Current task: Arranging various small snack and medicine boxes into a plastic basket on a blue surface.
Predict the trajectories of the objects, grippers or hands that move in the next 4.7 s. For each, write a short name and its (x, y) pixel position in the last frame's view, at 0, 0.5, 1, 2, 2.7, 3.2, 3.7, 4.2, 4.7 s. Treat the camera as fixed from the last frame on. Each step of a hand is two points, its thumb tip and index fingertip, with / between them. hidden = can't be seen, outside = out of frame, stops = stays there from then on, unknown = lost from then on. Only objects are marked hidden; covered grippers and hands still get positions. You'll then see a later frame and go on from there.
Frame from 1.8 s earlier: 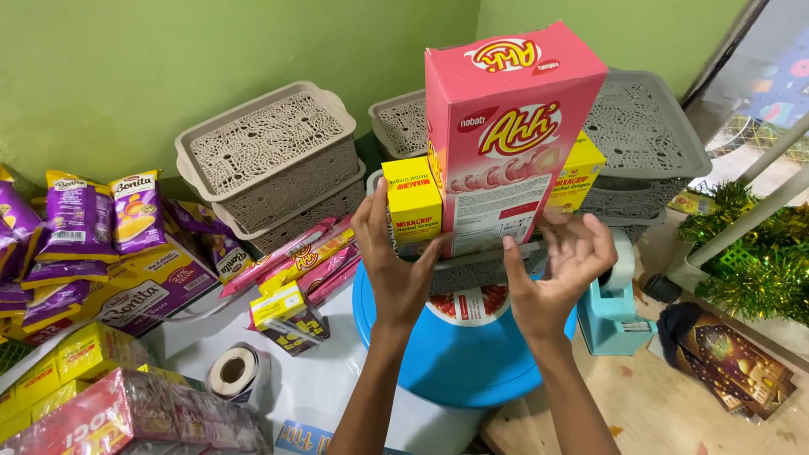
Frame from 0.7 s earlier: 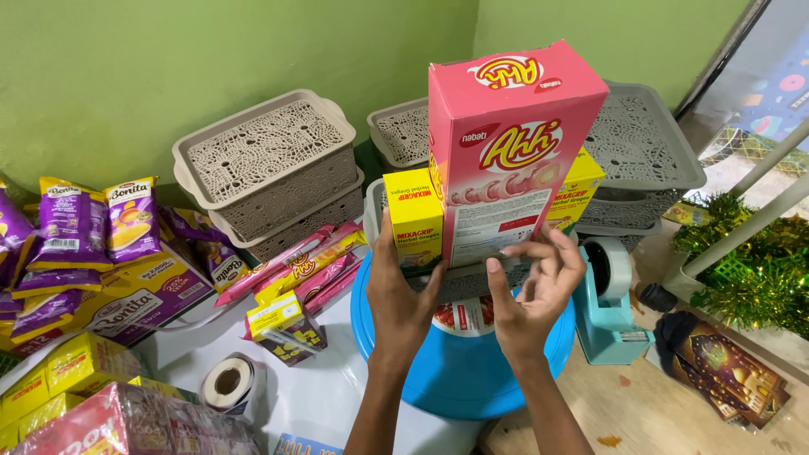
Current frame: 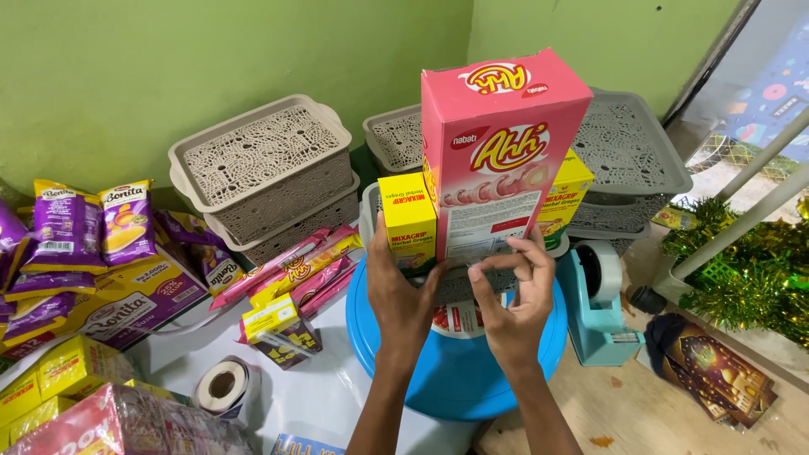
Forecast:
right hand: (473, 270)/(507, 245) (491, 270)/(520, 246) (461, 283)/(497, 282) (442, 251)/(459, 252) (437, 247)/(449, 248) (441, 242)/(462, 238) (441, 234)/(515, 209) (444, 240)/(516, 200) (445, 236)/(520, 202)

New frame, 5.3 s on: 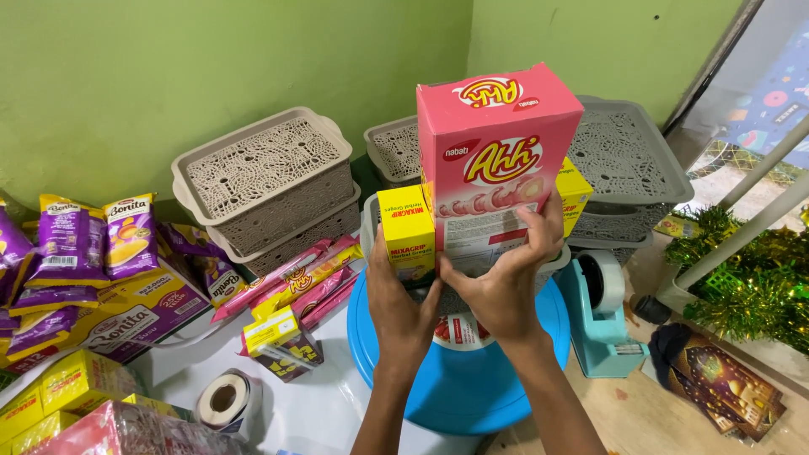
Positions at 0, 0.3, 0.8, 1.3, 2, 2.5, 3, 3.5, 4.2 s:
left hand: (441, 275)/(383, 231) (441, 271)/(384, 231) (440, 270)/(383, 232) (443, 273)/(383, 233) (443, 273)/(388, 236) (441, 274)/(386, 235) (438, 275)/(384, 236) (411, 273)/(368, 222) (429, 297)/(413, 311)
right hand: (443, 252)/(516, 218) (435, 258)/(513, 213) (433, 263)/(516, 216) (440, 250)/(520, 217) (436, 246)/(521, 212) (442, 250)/(522, 214) (439, 260)/(513, 219) (536, 289)/(534, 279) (523, 294)/(536, 304)

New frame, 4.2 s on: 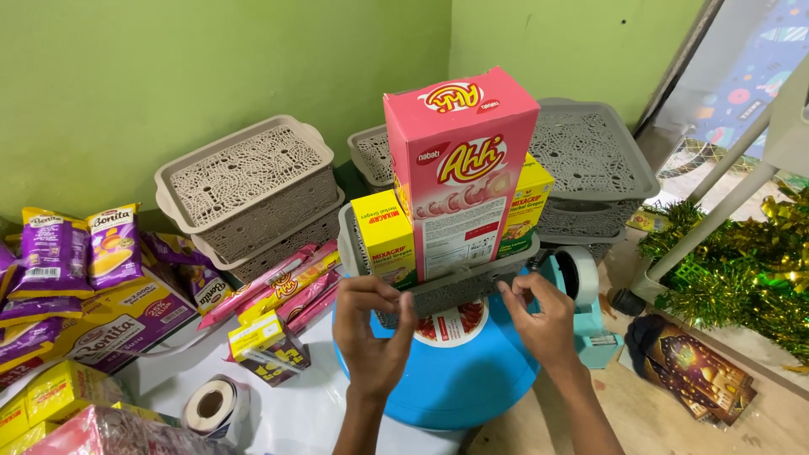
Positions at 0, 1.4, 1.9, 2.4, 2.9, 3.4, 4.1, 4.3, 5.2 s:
left hand: (406, 294)/(390, 308) (476, 341)/(512, 328) (558, 344)/(560, 335) (588, 352)/(586, 341) (621, 377)/(587, 287) (614, 352)/(585, 276) (609, 354)/(586, 280) (610, 354)/(585, 280) (604, 353)/(591, 284)
right hand: (502, 290)/(514, 299) (565, 282)/(548, 263) (598, 305)/(615, 300) (598, 324)/(607, 334) (605, 326)/(627, 307) (614, 355)/(642, 358) (615, 357)/(613, 355) (613, 356)/(631, 361) (611, 352)/(621, 353)

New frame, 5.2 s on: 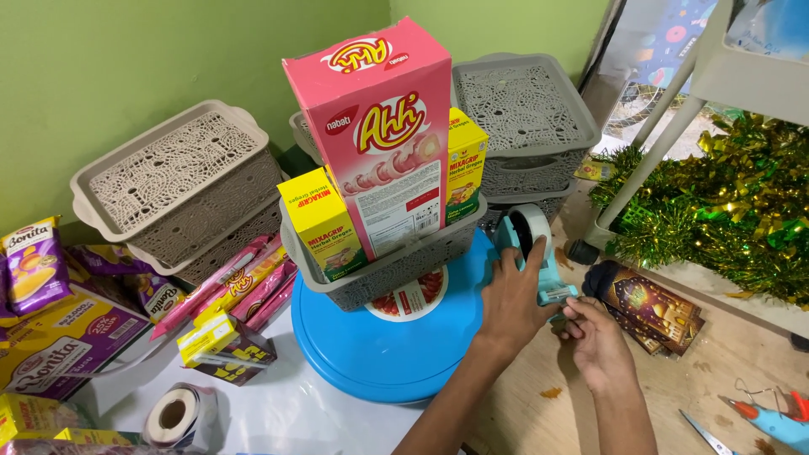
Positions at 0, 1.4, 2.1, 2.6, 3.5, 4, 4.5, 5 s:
yellow Mixagrip box: (465, 163) (465, 163) (465, 163) (465, 163) (465, 163) (465, 163) (465, 163) (471, 181)
left hand: (559, 304)/(542, 238) (558, 304)/(539, 240) (559, 306)/(537, 242) (559, 302)/(537, 242) (457, 283)/(453, 287) (327, 274)/(300, 282) (350, 274)/(287, 257) (339, 265)/(269, 250)
right hand: (569, 302)/(578, 301) (561, 302)/(577, 302) (563, 304)/(578, 299) (559, 302)/(576, 300) (466, 298)/(458, 257) (503, 213)/(521, 188) (469, 219)/(480, 179) (463, 224)/(479, 168)

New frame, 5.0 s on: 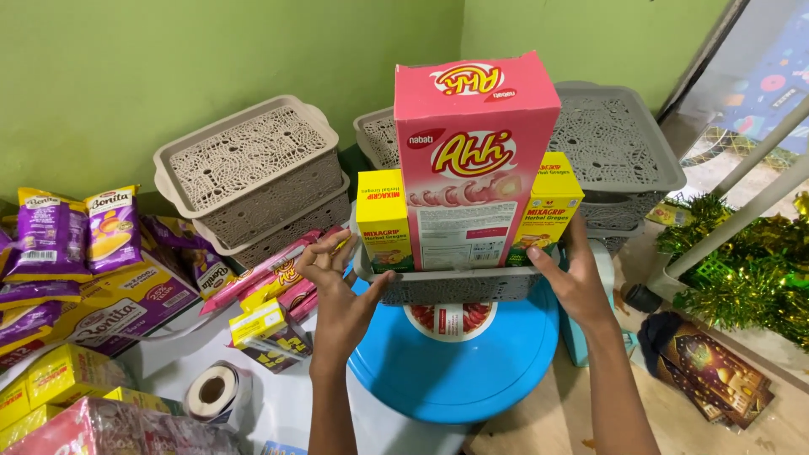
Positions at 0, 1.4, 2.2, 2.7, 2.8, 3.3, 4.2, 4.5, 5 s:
pink Ahh snack box: (470, 166) (468, 165) (469, 164) (467, 163) (464, 162) (464, 162) (464, 162) (455, 161) (453, 162)
open grey plastic basket: (455, 287) (459, 287) (461, 288) (417, 290) stops
left hand: (397, 272)/(333, 246) (434, 256)/(357, 255) (432, 255)/(357, 256) (415, 257)/(349, 264) (382, 272)/(349, 273) (507, 282)/(499, 278) (529, 249)/(496, 227) (519, 245)/(488, 228) (518, 241)/(493, 230)
right hand: (528, 250)/(552, 196) (502, 255)/(532, 213) (502, 250)/(532, 211) (503, 252)/(525, 226) (502, 252)/(523, 230) (500, 250)/(522, 225) (505, 251)/(523, 224) (502, 249)/(524, 224) (506, 250)/(528, 218)

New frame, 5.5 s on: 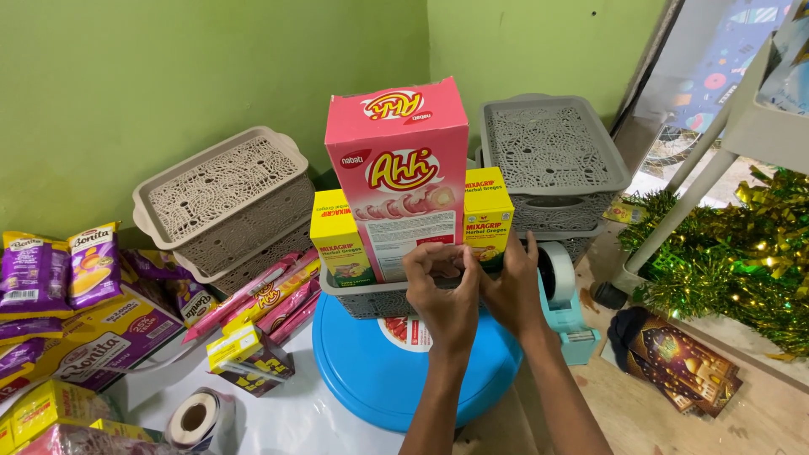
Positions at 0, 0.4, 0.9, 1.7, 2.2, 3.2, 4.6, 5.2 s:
open grey plastic basket: (378, 302) (378, 302) (378, 302) (378, 302) (378, 302) (378, 302) (415, 295) (414, 296)
left hand: (468, 248)/(442, 241) (468, 252)/(441, 239) (469, 247)/(448, 236) (472, 244)/(440, 233) (473, 244)/(393, 239) (453, 239)/(352, 222) (363, 264)/(321, 238) (363, 258)/(329, 248)
right hand: (468, 255)/(486, 225) (465, 257)/(482, 228) (466, 257)/(487, 225) (460, 256)/(483, 222) (459, 258)/(486, 219) (452, 264)/(484, 219) (454, 267)/(520, 197) (466, 240)/(484, 224)

